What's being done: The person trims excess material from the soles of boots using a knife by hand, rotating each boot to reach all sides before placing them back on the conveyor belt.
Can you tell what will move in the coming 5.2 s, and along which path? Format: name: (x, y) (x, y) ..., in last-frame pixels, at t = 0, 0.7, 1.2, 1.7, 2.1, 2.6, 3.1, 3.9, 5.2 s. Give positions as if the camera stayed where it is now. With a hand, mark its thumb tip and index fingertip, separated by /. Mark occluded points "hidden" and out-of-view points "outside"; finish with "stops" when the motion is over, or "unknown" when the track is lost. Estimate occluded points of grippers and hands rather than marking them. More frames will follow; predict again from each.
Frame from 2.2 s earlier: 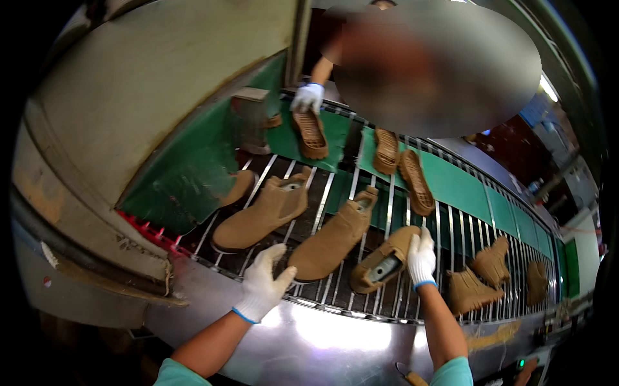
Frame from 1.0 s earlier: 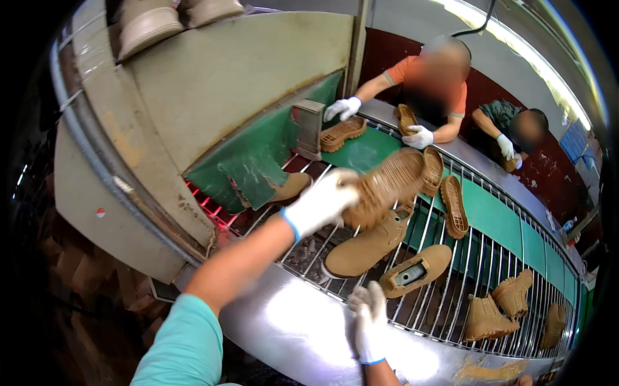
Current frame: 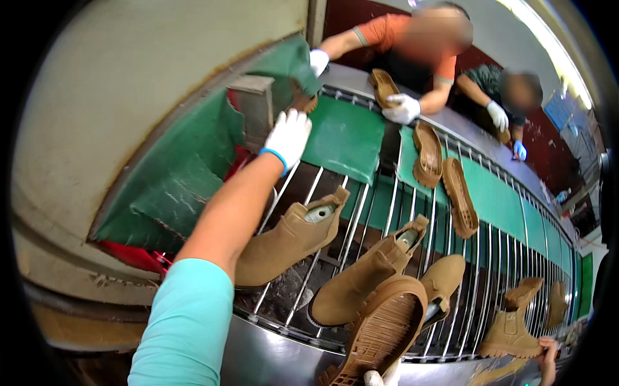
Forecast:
tan suede boot upper: (288, 240) (288, 240) (288, 240) (288, 240) (288, 240) (288, 240) (331, 254) outside outside
tan rubber lug sole: (380, 333) (360, 333) (344, 342) (284, 377) (284, 377) (284, 377) (284, 377) (284, 377) outside
tan rubber lug sole: (304, 100) (348, 141) (273, 242) (203, 351) stops
left hand: (301, 142)/(306, 127) (344, 188)/(345, 162) (275, 331)/(251, 292) outside (325, 240)/(290, 205) (372, 81)/(352, 142) (331, 259)/(306, 213) unknown
right hand: (365, 370)/(385, 340) (345, 371)/(366, 339) (346, 356)/(365, 321) outside/(334, 371) outside outside outside outside outside

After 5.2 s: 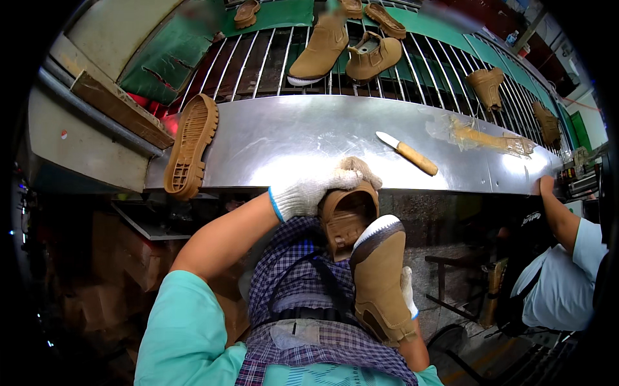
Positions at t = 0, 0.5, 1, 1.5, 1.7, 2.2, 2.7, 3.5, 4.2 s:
tan suede boot upper: (381, 278) (367, 292) (364, 294) (364, 291) (365, 291) (365, 293) (363, 294) (365, 293) (359, 284)
tan rubber lug sole: (346, 220) (346, 224) (345, 232) (342, 237) (343, 234) (339, 232) (340, 236) (343, 239) (330, 242)
left hand: (361, 177)/(370, 183) (369, 181)/(384, 187) (381, 197)/(393, 198) (384, 201)/(396, 201) (385, 192)/(398, 198) (377, 189)/(393, 192) (385, 201)/(397, 200) (391, 207)/(401, 208) (366, 203)/(377, 208)
right hand: (406, 264)/(375, 261) (389, 279)/(366, 277) (385, 279)/(368, 273) (388, 276)/(367, 272) (389, 277)/(369, 273) (388, 280)/(369, 274) (387, 280)/(369, 274) (388, 279)/(368, 275) (377, 272)/(361, 282)

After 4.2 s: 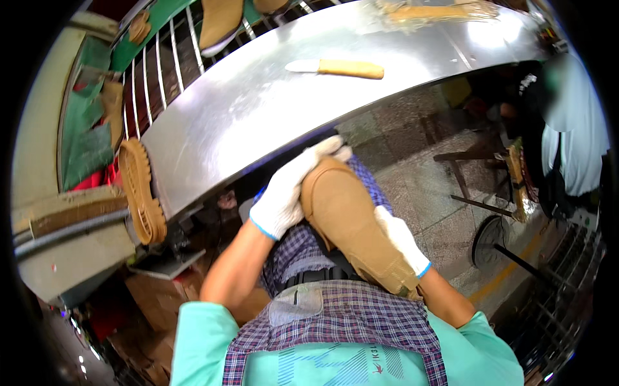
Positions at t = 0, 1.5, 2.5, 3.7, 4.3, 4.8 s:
tan suede boot upper: (358, 230) (269, 211) (279, 216) (290, 237) stops
tan rubber lug sole: (310, 198) (231, 145) (228, 152) (242, 223) (241, 226) (240, 228)
wooden-handled knife: (336, 68) (296, 174) (276, 114) (301, 154) (279, 169) (276, 193)
left hand: (314, 148)/(338, 143) (220, 122)/(258, 124) (221, 129)/(255, 125) (265, 119)/(283, 125) (268, 126)/(282, 135) (270, 127)/(281, 136)
right hand: (373, 209)/(364, 222) (301, 181)/(298, 192) (261, 157)/(272, 120) (314, 173)/(324, 149) (284, 181)/(304, 165) (285, 211)/(310, 191)

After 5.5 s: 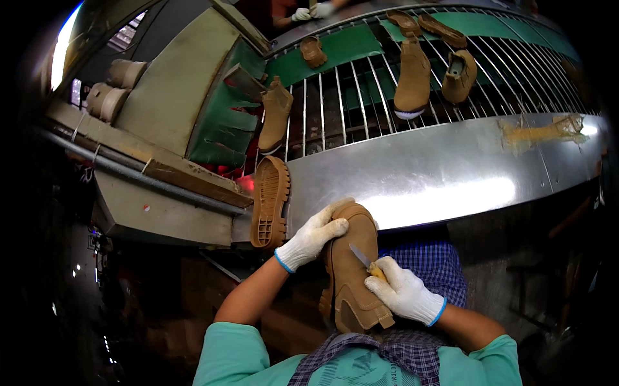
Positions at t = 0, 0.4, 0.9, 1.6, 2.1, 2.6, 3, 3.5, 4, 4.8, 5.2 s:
tan suede boot upper: (355, 275) (355, 274) (361, 283) (376, 286) (344, 185) (366, 188) (415, 182) (413, 187) (428, 160) (449, 206) (457, 244)
tan rubber lug sole: (328, 275) (331, 263) (332, 258) (365, 235) (393, 148) (431, 144) (463, 154) (445, 160) (451, 142) (490, 197) (493, 221)
wooden-handled knife: (370, 266) (365, 267) (485, 155) stops
left hand: (349, 218)/(353, 204) (355, 208)/(356, 211) (321, 227)/(353, 215) (312, 249)/(335, 233) (333, 224)/(316, 182) (370, 224)/(334, 184) (402, 231)/(367, 182) (411, 239)/(370, 184) (426, 209)/(385, 167) (446, 244)/(446, 173) (444, 279)/(461, 229)
right hand: (368, 280)/(377, 268) (366, 277)/(377, 262) (394, 196)/(398, 168) (400, 211)/(407, 180) (392, 201)/(392, 112) (473, 134)/(422, 105) (480, 206)/(444, 109) (478, 191)/(455, 137) (482, 160)/(464, 133) (490, 220)/(494, 196) (506, 262)/(502, 199)

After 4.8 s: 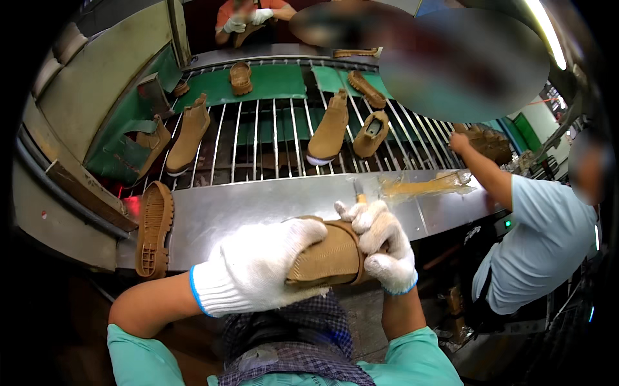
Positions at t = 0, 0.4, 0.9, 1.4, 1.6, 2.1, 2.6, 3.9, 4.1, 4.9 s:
tan suede boot upper: (324, 256) (332, 286) (308, 306) (293, 312) (299, 306) (297, 306) (294, 309) (287, 306) (284, 305) (275, 308)
tan rubber lug sole: (362, 249) (364, 267) (334, 289) (321, 301) (326, 296) (324, 294) (321, 304) (316, 302) (313, 300) (305, 299)
left hand: (322, 286)/(323, 230) (324, 314)/(334, 275) (317, 349)/(327, 337) (301, 367)/(306, 359) (305, 365)/(313, 356) (305, 361)/(316, 352) (295, 366)/(305, 360) (288, 367)/(296, 358) (287, 366)/(296, 357) (274, 365)/(286, 358)
right hand: (362, 267)/(365, 249) (379, 298)/(374, 249) (351, 342)/(360, 315) (323, 353)/(336, 319) (329, 345)/(336, 317) (331, 340)/(335, 311) (345, 350)/(348, 336) (315, 349)/(317, 328) (310, 352)/(319, 326) (298, 321)/(310, 299)

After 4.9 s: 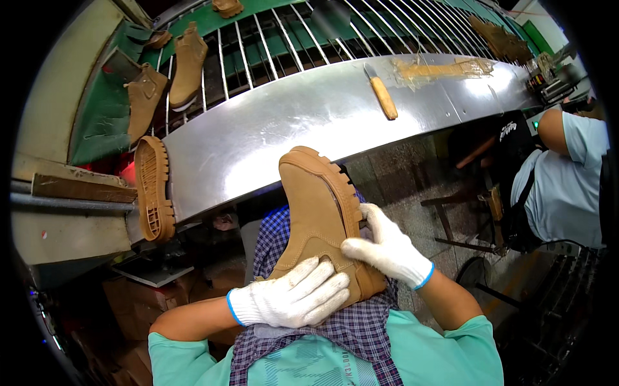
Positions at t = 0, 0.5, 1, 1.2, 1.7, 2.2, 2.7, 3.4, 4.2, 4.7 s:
tan suede boot upper: (314, 227) (298, 215) (313, 149) (291, 148) (278, 156) (279, 161) (302, 152) (289, 153) (291, 141) (292, 153)
tan rubber lug sole: (348, 207) (325, 179) (280, 106) (281, 112) (282, 119) (284, 128) (283, 128) (287, 127) (289, 116) (292, 117)
wooden-handled knife: (381, 93) (381, 93) (408, 99) (383, 85) (292, 137) (278, 153) (284, 166) (272, 159) (276, 150) (304, 137)
left hand: (326, 300)/(340, 288) (334, 291)/(346, 278) (300, 157)/(292, 126) (254, 141)/(232, 94) (265, 162)/(245, 123) (263, 167)/(245, 125) (262, 166)/(243, 122) (259, 169)/(239, 125) (265, 158)/(250, 113) (264, 157)/(252, 116)
right hand: (346, 237)/(353, 208) (316, 183)/(311, 147) (408, 112)/(409, 96) (385, 106)/(385, 98) (290, 153)/(299, 138) (294, 179)/(303, 155) (291, 183)/(300, 158) (287, 173)/(299, 156) (288, 158)/(303, 147) (311, 147)/(327, 145)

